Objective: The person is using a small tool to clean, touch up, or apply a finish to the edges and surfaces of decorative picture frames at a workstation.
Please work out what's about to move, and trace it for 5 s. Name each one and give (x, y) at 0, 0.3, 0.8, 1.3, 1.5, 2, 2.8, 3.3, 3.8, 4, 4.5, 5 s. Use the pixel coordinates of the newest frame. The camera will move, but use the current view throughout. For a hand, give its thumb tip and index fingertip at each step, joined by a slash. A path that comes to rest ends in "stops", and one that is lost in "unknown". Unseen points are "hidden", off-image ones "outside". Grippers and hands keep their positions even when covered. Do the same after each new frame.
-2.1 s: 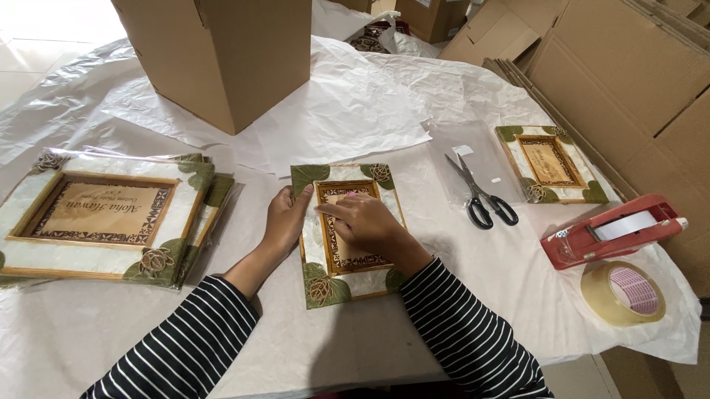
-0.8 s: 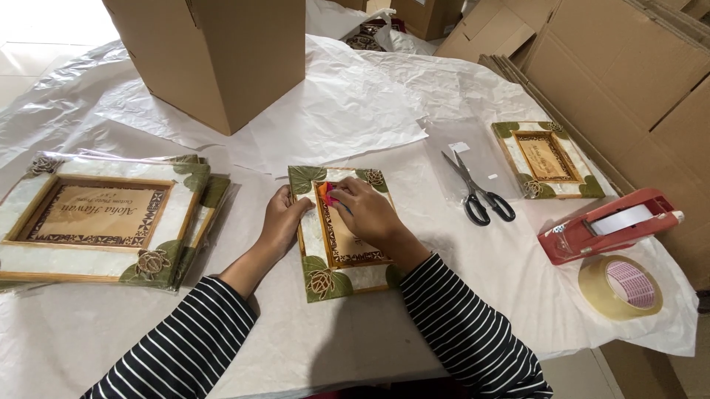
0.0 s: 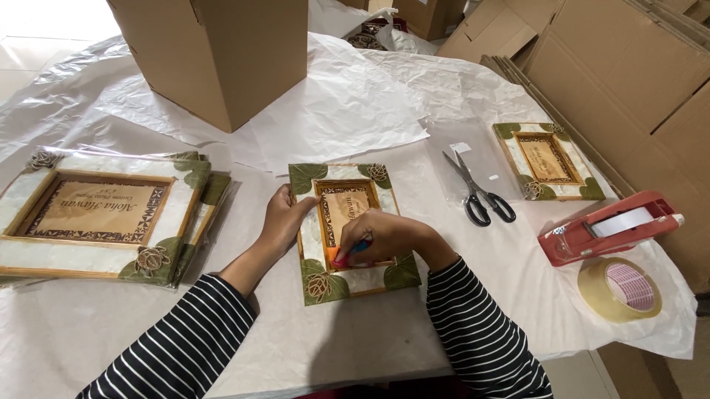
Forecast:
small multicolored cloth: (344, 255) (342, 263) (369, 258) (366, 202) (368, 192) (361, 193) (336, 214) (343, 250) (345, 262) (348, 261) (371, 256) (373, 198)
right hand: (349, 266)/(336, 261) (354, 270)/(341, 272) (379, 260)/(374, 263) (372, 204)/(373, 203) (374, 193)/(369, 187) (371, 189)/(367, 178) (336, 221)/(328, 202) (338, 263)/(331, 250) (352, 271)/(339, 266) (369, 265)/(347, 260) (386, 260)/(370, 250) (379, 205)/(367, 196)

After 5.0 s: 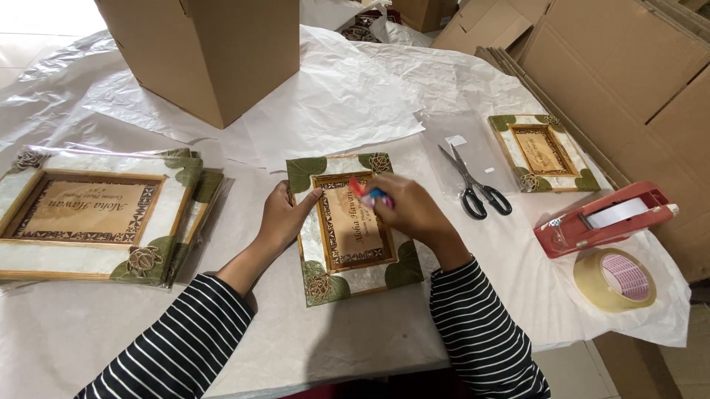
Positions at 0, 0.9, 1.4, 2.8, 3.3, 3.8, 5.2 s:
small multicolored cloth: (367, 193) (386, 213) (396, 250) (336, 287) (384, 236) (390, 177) (371, 164)
right hand: (374, 199)/(361, 191) (400, 218)/(389, 213) (412, 258)/(388, 250) (354, 306)/(339, 299) (390, 234)/(381, 228) (409, 180)/(399, 177) (382, 172)/(373, 164)

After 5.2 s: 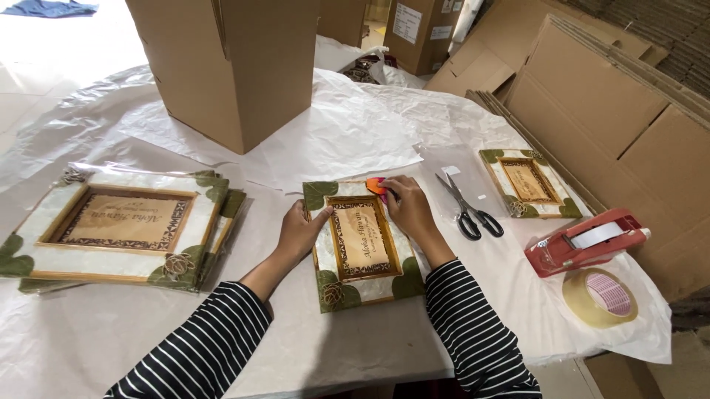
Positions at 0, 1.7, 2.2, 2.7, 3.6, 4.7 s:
small multicolored cloth: (377, 187) hidden hidden hidden (311, 186) (331, 182)

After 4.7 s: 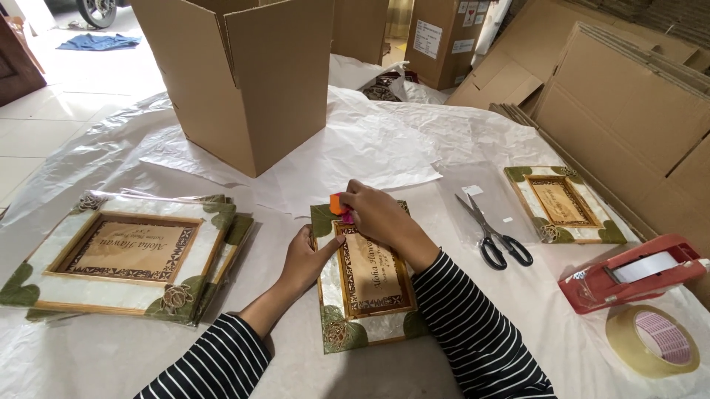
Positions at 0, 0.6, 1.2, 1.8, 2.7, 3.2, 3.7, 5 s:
small multicolored cloth: (341, 207) (328, 217) (330, 217) (330, 217) (332, 221) (332, 241) (339, 265) (334, 293)
left hand: (347, 237)/(332, 231) (346, 235)/(334, 225) (346, 232)/(335, 224) (344, 232)/(333, 220) (342, 228)/(335, 221) (330, 221)/(334, 225) (326, 222)/(333, 233) (321, 232)/(326, 236)
right hand: (353, 215)/(340, 208) (343, 222)/(327, 211) (345, 225)/(332, 216) (348, 226)/(328, 211) (343, 226)/(333, 221) (336, 251)/(329, 233) (335, 265)/(338, 246) (334, 290)/(338, 285)

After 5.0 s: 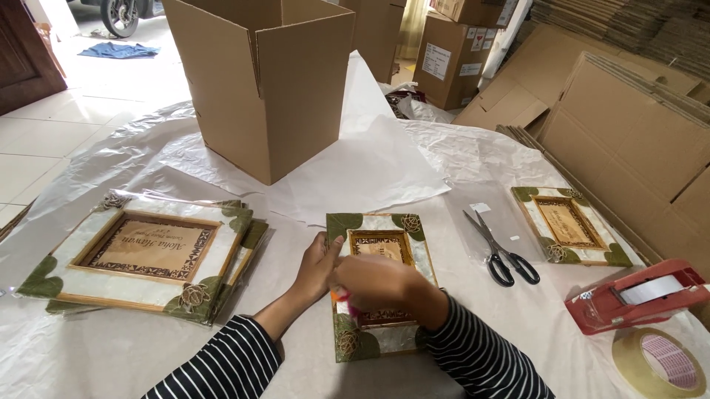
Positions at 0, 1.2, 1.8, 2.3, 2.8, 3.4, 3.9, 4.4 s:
small multicolored cloth: (344, 300) (338, 245) (336, 275) (332, 335) (330, 336) (327, 324) (338, 331) (367, 293)
left hand: (331, 241)/(335, 245) (336, 236)/(340, 245) (331, 238)/(335, 247) (351, 245)/(340, 244) (364, 257)/(337, 239) stops
right hand: (345, 297)/(348, 292) (349, 247)/(335, 237) (343, 277)/(345, 281) (345, 322)/(349, 324) (344, 324)/(344, 330) (332, 331)/(334, 332) (340, 340)/(353, 337) (365, 299)/(365, 288)

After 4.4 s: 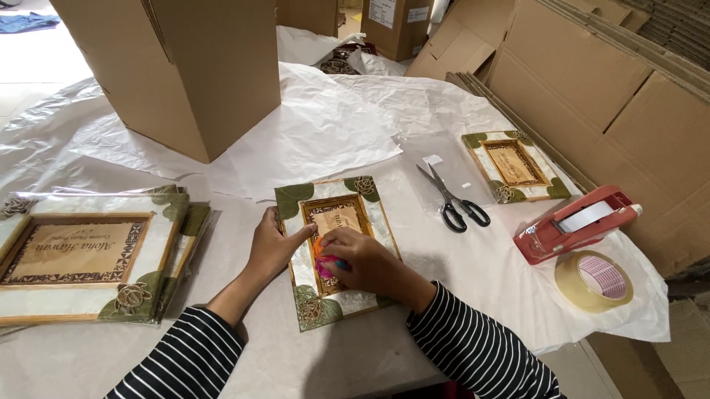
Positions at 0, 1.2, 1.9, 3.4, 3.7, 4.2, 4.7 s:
small multicolored cloth: (326, 260) (364, 262) (374, 223) (384, 232) (382, 233) (388, 253) (381, 285)
right hand: (325, 267)/(324, 256) (362, 270)/(363, 265) (380, 227)/(372, 222) (381, 235)/(375, 216) (373, 239)/(369, 216) (383, 252)/(381, 241) (377, 296)/(369, 276)

